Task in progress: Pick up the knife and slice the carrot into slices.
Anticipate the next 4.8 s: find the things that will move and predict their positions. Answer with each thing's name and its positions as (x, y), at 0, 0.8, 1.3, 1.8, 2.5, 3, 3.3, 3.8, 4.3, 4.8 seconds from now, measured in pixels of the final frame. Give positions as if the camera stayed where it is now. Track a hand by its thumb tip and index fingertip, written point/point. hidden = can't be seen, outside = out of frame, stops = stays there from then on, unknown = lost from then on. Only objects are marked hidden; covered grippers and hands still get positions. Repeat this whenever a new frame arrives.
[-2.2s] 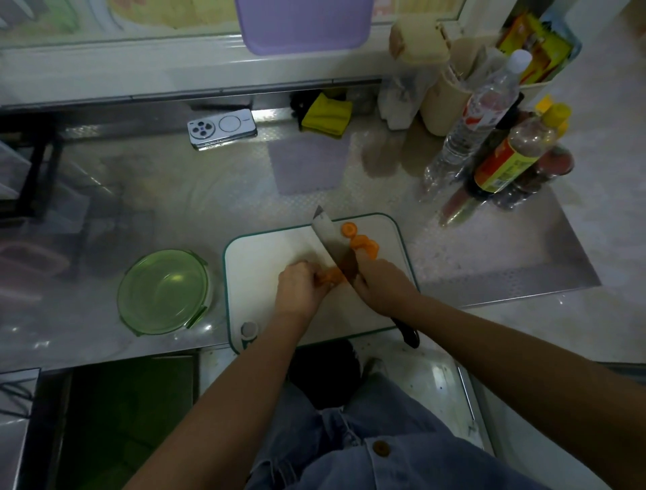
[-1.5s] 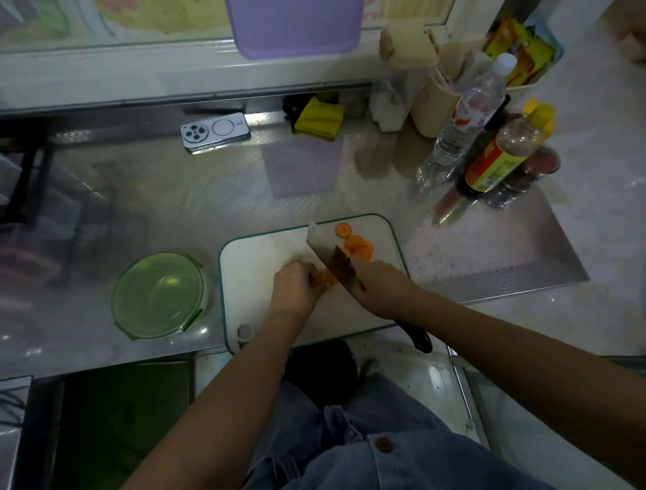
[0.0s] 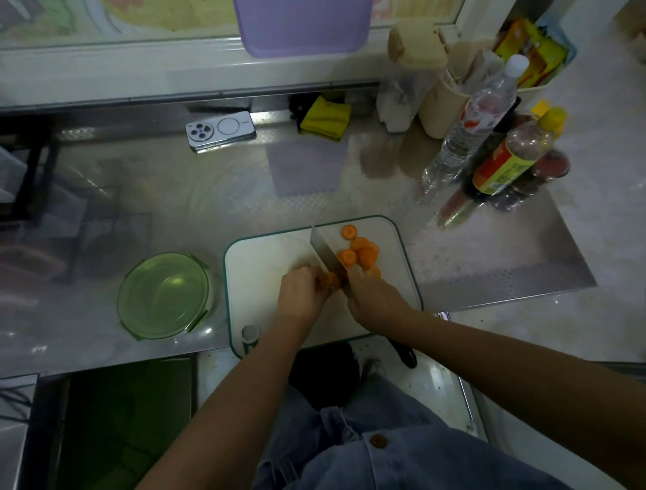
kitchen knife with black handle: (349, 288) (348, 286) (344, 271) (350, 279) (353, 286) (342, 277) (352, 272) (353, 287) (344, 282) (356, 290)
left hand: (333, 283)/(322, 287) (333, 279)/(322, 285) (332, 280)/(324, 280) (332, 277)/(319, 276) (332, 276)/(320, 279) (331, 282)/(322, 277) (329, 279)/(320, 277) (327, 274)/(315, 277) (327, 277)/(317, 279) (324, 272)/(315, 277)
right hand: (352, 293)/(347, 270) (352, 290)/(346, 266) (344, 270)/(345, 254) (346, 278)/(347, 260) (352, 287)/(345, 261) (343, 278)/(343, 263) (351, 271)/(351, 251) (350, 285)/(345, 253) (343, 279)/(342, 259) (351, 291)/(350, 272)

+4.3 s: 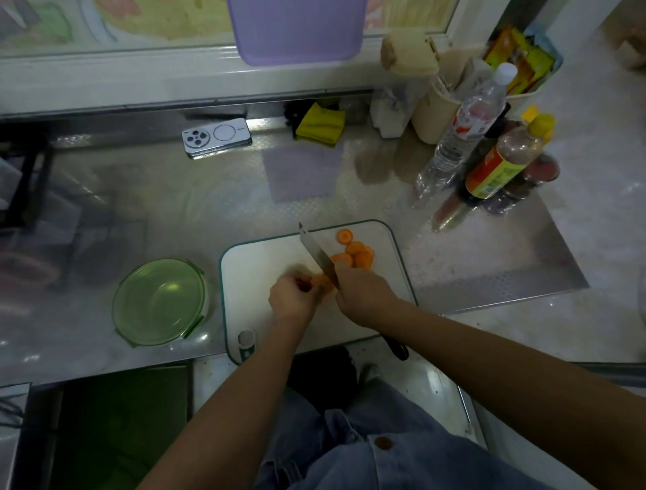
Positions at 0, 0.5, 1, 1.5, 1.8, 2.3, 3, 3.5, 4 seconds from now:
kitchen knife with black handle: (340, 286) (352, 293) (340, 285) (347, 293) (345, 294) (338, 287) (348, 286) (345, 289) (336, 284)
right hand: (339, 283)/(339, 263) (347, 295)/(346, 275) (341, 286)/(336, 265) (347, 294)/(343, 277) (349, 298)/(344, 279) (340, 288)/(333, 270) (341, 287)/(342, 258) (343, 287)/(340, 265) (337, 286)/(334, 271)

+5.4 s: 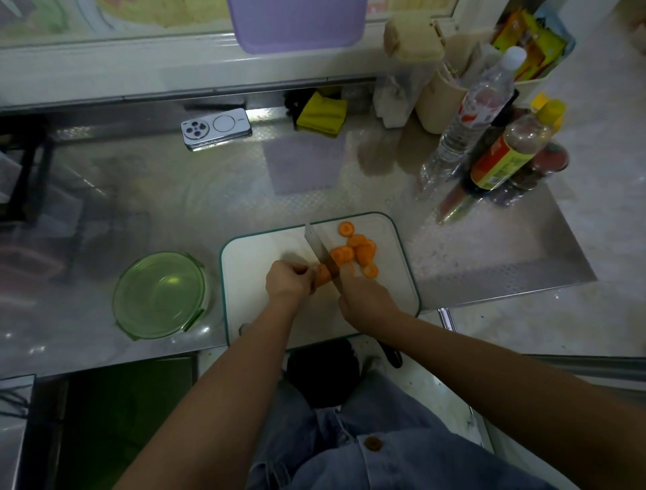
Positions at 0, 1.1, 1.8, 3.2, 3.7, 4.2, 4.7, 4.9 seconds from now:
kitchen knife with black handle: (342, 288) (339, 277) (346, 275) (345, 277) (349, 285) (339, 277) (345, 288) (341, 287)
right hand: (344, 289)/(341, 271) (340, 281)/(337, 266) (342, 275)/(343, 255) (341, 277)/(343, 254) (344, 287)/(344, 259) (334, 277)/(338, 262) (345, 290)/(344, 275) (340, 287)/(340, 271)

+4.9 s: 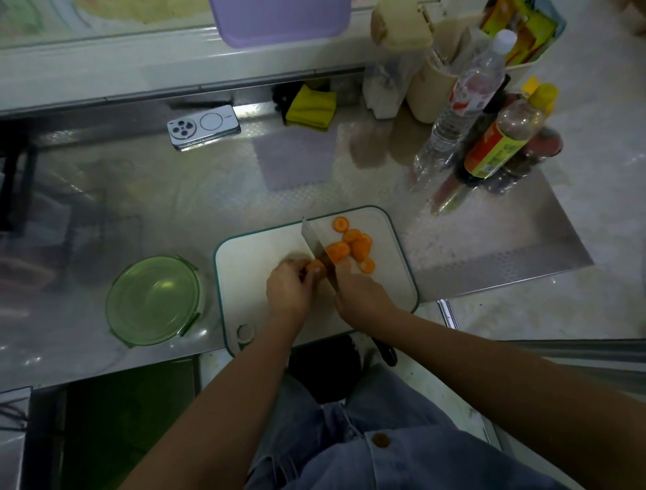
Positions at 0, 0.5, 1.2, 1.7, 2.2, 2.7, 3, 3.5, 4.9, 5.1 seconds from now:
kitchen knife with black handle: (338, 284) (336, 265) (335, 279) (330, 275) (333, 277) (330, 275) (333, 273) (340, 280) (329, 263) (336, 258)
right hand: (337, 284)/(336, 268) (337, 265)/(338, 249) (335, 278)/(335, 260) (325, 272)/(328, 259) (332, 275)/(332, 260) (332, 277)/(329, 256) (336, 273)/(331, 253) (342, 280)/(334, 256) (328, 262)/(329, 252) (336, 256)/(335, 238)

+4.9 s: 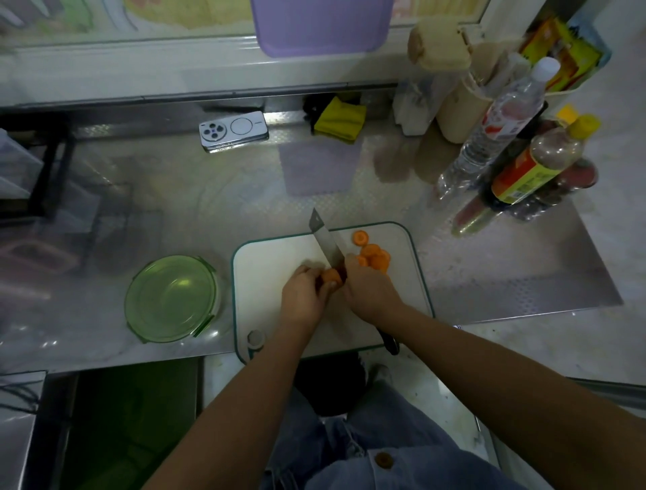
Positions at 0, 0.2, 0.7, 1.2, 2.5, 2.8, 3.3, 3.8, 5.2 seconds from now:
kitchen knife with black handle: (346, 277) (354, 273) (358, 289) (364, 289) (359, 288) (361, 290) (346, 280) (352, 292) (346, 281)
left hand: (333, 280)/(325, 268) (334, 280)/(323, 273) (332, 278)/(322, 277) (336, 282)/(329, 281) (338, 284)/(328, 279) (336, 282)/(329, 279) (334, 275)/(326, 274) stops
right hand: (345, 276)/(346, 266) (355, 271)/(354, 253) (355, 289)/(355, 267) (354, 291)/(355, 278) (352, 285)/(355, 280) (353, 292)/(353, 274) (343, 280)/(344, 276) (353, 292)/(350, 269) (344, 278)/(344, 268)

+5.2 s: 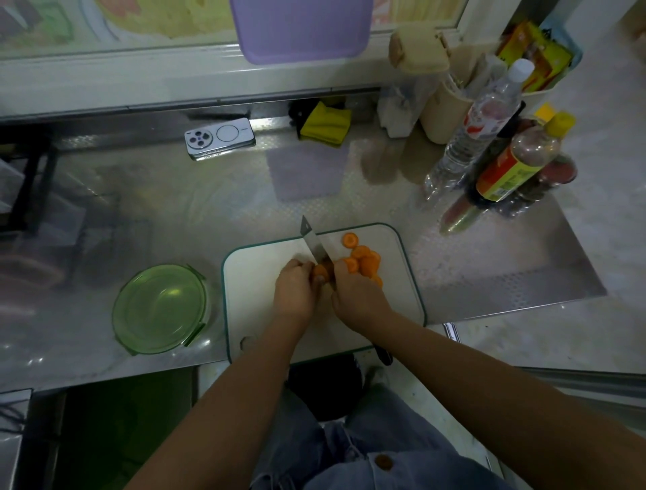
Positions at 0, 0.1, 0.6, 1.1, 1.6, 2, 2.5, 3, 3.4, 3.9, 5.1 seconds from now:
kitchen knife with black handle: (337, 283) (337, 282) (338, 281) (344, 286) (346, 288) (337, 279) (347, 272) (351, 287) (352, 293) (342, 286) (336, 284)
left hand: (316, 274)/(313, 277) (315, 272)/(313, 275) (328, 283)/(311, 267) (327, 279)/(317, 280) (322, 271)/(315, 278) (321, 276)/(316, 277) (329, 277)/(316, 275) (329, 279)/(316, 278) (326, 277)/(317, 279) (329, 281)/(321, 283) (325, 276)/(320, 276)
right hand: (335, 280)/(334, 270) (336, 280)/(335, 271) (337, 279)/(336, 269) (341, 283)/(341, 262) (345, 286)/(340, 262) (336, 276)/(337, 271) (348, 273)/(348, 261) (347, 287)/(348, 252) (346, 290)/(344, 254) (336, 283)/(340, 259) (335, 281)/(339, 257)

